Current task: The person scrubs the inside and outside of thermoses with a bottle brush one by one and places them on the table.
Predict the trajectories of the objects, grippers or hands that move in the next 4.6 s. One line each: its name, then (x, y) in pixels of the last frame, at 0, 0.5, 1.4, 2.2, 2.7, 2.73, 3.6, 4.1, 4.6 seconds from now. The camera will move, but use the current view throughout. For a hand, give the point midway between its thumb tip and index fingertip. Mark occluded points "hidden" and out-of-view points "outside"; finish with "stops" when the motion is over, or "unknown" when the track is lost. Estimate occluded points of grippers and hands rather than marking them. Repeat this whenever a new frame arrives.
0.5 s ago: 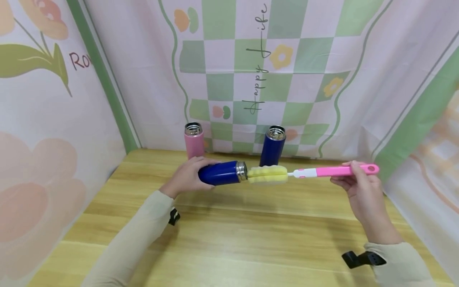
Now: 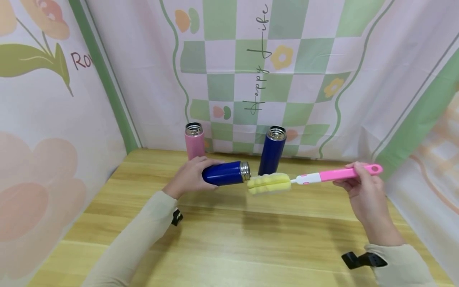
pink-handled yellow sponge bottle brush: (314, 178) (309, 169) (312, 166) (312, 176) (311, 176) (311, 176) (310, 163) (313, 166) (316, 171)

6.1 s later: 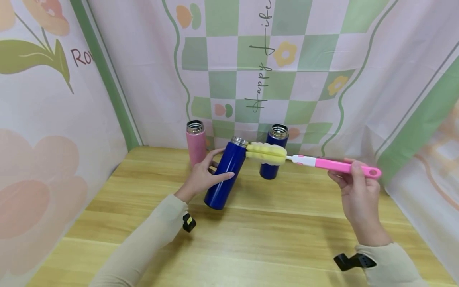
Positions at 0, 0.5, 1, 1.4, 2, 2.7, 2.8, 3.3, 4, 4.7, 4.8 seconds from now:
blue thermos: (226, 174) (228, 170) (226, 166) (224, 164) (226, 170) (229, 175) (229, 175) (230, 177) (233, 176) (227, 166) (226, 165)
pink-handled yellow sponge bottle brush: (313, 162) (303, 167) (296, 176) (297, 187) (296, 181) (304, 162) (304, 162) (309, 158) (309, 159) (297, 177) (297, 181)
left hand: (238, 161) (235, 156) (230, 152) (227, 151) (228, 154) (233, 158) (236, 160) (239, 162) (238, 161) (230, 154) (229, 153)
right hand: (357, 160) (346, 167) (339, 172) (338, 175) (337, 172) (346, 161) (347, 161) (351, 159) (350, 162) (338, 171) (338, 172)

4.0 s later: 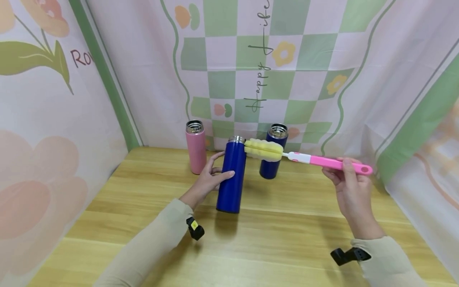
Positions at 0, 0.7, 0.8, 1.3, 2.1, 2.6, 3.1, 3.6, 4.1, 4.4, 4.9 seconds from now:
blue thermos: (232, 175) (227, 166) (226, 165) (224, 164) (226, 170) (228, 173) (230, 173) (231, 171) (229, 168) (228, 165) (225, 163)
pink-handled yellow sponge bottle brush: (308, 159) (296, 176) (296, 180) (297, 186) (297, 178) (300, 170) (306, 159) (306, 158) (301, 167) (300, 171) (299, 184)
left hand: (238, 161) (229, 153) (228, 153) (225, 151) (228, 156) (236, 163) (237, 163) (237, 161) (233, 158) (231, 156) (227, 154)
right hand: (349, 161) (337, 170) (337, 171) (338, 173) (339, 169) (342, 166) (346, 161) (348, 161) (343, 165) (342, 168) (343, 173)

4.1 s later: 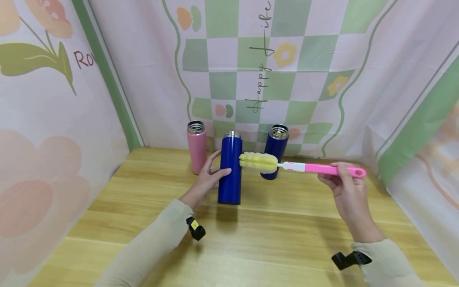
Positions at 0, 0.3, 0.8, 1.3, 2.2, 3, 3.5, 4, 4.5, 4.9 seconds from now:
pink-handled yellow sponge bottle brush: (302, 167) (301, 172) (300, 185) (298, 186) (300, 174) (309, 159) (306, 161) (302, 168) (297, 182) (294, 191)
right hand: (344, 166) (343, 169) (343, 174) (341, 175) (342, 166) (352, 161) (348, 163) (344, 167) (338, 174) (335, 178)

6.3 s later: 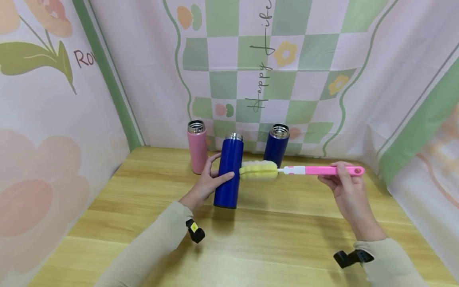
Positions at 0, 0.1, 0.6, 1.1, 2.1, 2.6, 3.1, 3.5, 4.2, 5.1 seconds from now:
pink-handled yellow sponge bottle brush: (302, 170) (303, 167) (308, 158) (307, 160) (299, 179) (298, 187) (298, 183) (299, 179) (304, 168) (307, 158)
left hand: (235, 162) (236, 163) (237, 162) (238, 160) (227, 154) (228, 153) (233, 158) (235, 160) (237, 162) (239, 163)
right hand: (343, 166) (344, 165) (351, 161) (350, 162) (341, 172) (340, 177) (340, 174) (339, 170) (347, 165) (350, 160)

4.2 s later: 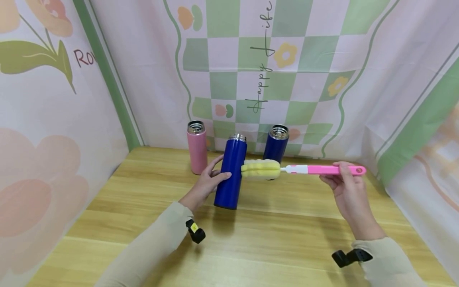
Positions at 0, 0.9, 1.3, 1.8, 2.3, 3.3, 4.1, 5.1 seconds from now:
blue thermos: (231, 172) (233, 172) (232, 169) (229, 164) (226, 164) (229, 163) stops
pink-handled yellow sponge bottle brush: (303, 169) (307, 159) (304, 166) (302, 179) (302, 191) (280, 197) (286, 196) (275, 199)
right hand: (346, 166) (349, 161) (346, 165) (343, 171) (341, 179) (321, 185) (325, 184) (316, 185)

